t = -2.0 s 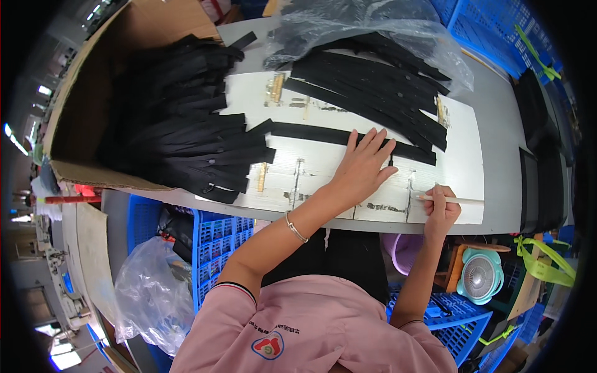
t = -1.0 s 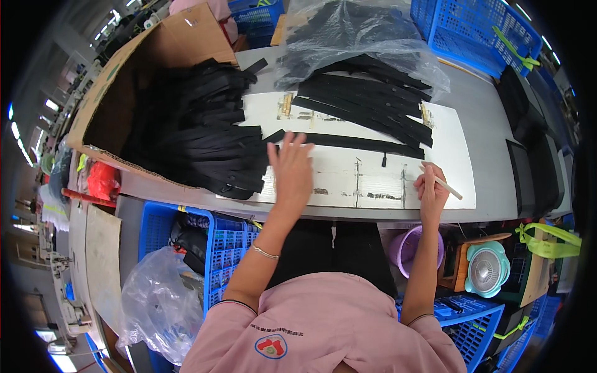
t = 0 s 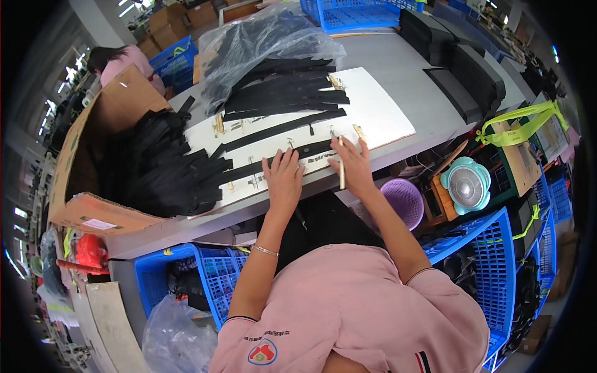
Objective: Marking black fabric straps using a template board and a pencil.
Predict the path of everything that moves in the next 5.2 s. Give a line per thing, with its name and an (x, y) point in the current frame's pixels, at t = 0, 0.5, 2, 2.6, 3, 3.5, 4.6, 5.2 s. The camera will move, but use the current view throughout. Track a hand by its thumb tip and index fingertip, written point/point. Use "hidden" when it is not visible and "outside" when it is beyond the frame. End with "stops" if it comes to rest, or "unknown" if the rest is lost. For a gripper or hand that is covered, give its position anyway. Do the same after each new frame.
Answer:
white pencil: (340, 166) (362, 158) (284, 161) (288, 159) (323, 144) (321, 149) (361, 133) (363, 138)
black fabric strap: (266, 164) (293, 156) (289, 162) (290, 163) (291, 163) (296, 164) (298, 167) (296, 161)
left hand: (301, 168)/(295, 153) (268, 185)/(253, 173) (268, 196)/(252, 180) (266, 197)/(252, 182) (269, 196)/(252, 178) (305, 187)/(294, 166) (295, 191)/(285, 173) (332, 158)/(332, 150)
right hand: (331, 161)/(332, 143) (352, 150)/(352, 134) (263, 165)/(264, 169) (269, 165)/(269, 175) (305, 143)/(302, 152) (302, 149)/(301, 155) (342, 132)/(340, 142) (344, 135)/(341, 143)

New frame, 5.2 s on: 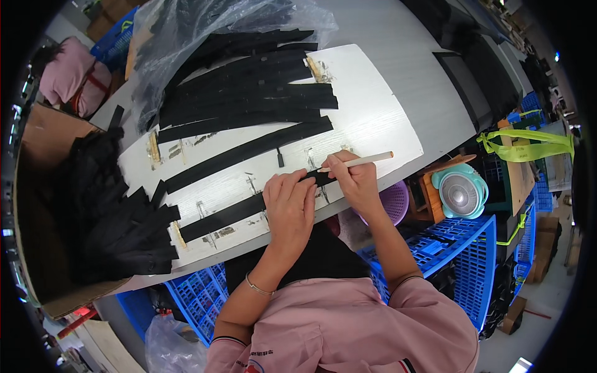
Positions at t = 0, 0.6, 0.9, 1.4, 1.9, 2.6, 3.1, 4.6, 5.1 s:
white pencil: (356, 162) (356, 164) (354, 163) (371, 161) (371, 156) (335, 214) (365, 199) (244, 201) (242, 207)
black fabric strap: (262, 200) (262, 201) (260, 202) (258, 189) (248, 162) stops
black fabric strap: hidden hidden hidden hidden hidden (212, 215) (264, 198) hidden (257, 204)
left hand: (311, 191)/(311, 181) (313, 189)/(313, 181) (313, 189)/(312, 180) (306, 202)/(293, 173) (197, 220)/(192, 194) (295, 203)/(285, 181) (260, 238)/(235, 212) unknown
right hand: (330, 158)/(324, 165) (328, 162)/(325, 167) (329, 165)/(327, 176) (348, 156)/(341, 170) (350, 149)/(342, 161) (317, 190)/(314, 171) (348, 186)/(353, 160) (220, 208)/(221, 208) (221, 217)/(224, 222)

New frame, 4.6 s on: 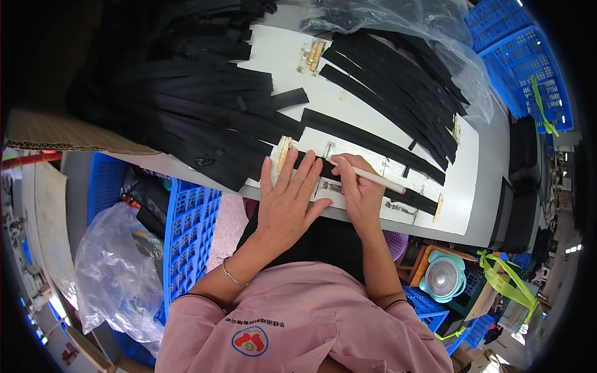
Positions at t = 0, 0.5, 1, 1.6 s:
white pencil: (368, 175) (360, 179) (412, 192) (404, 191)
right hand: (340, 163)/(333, 162) (334, 171)/(327, 176) (399, 177)/(385, 178) (388, 176)/(381, 178)

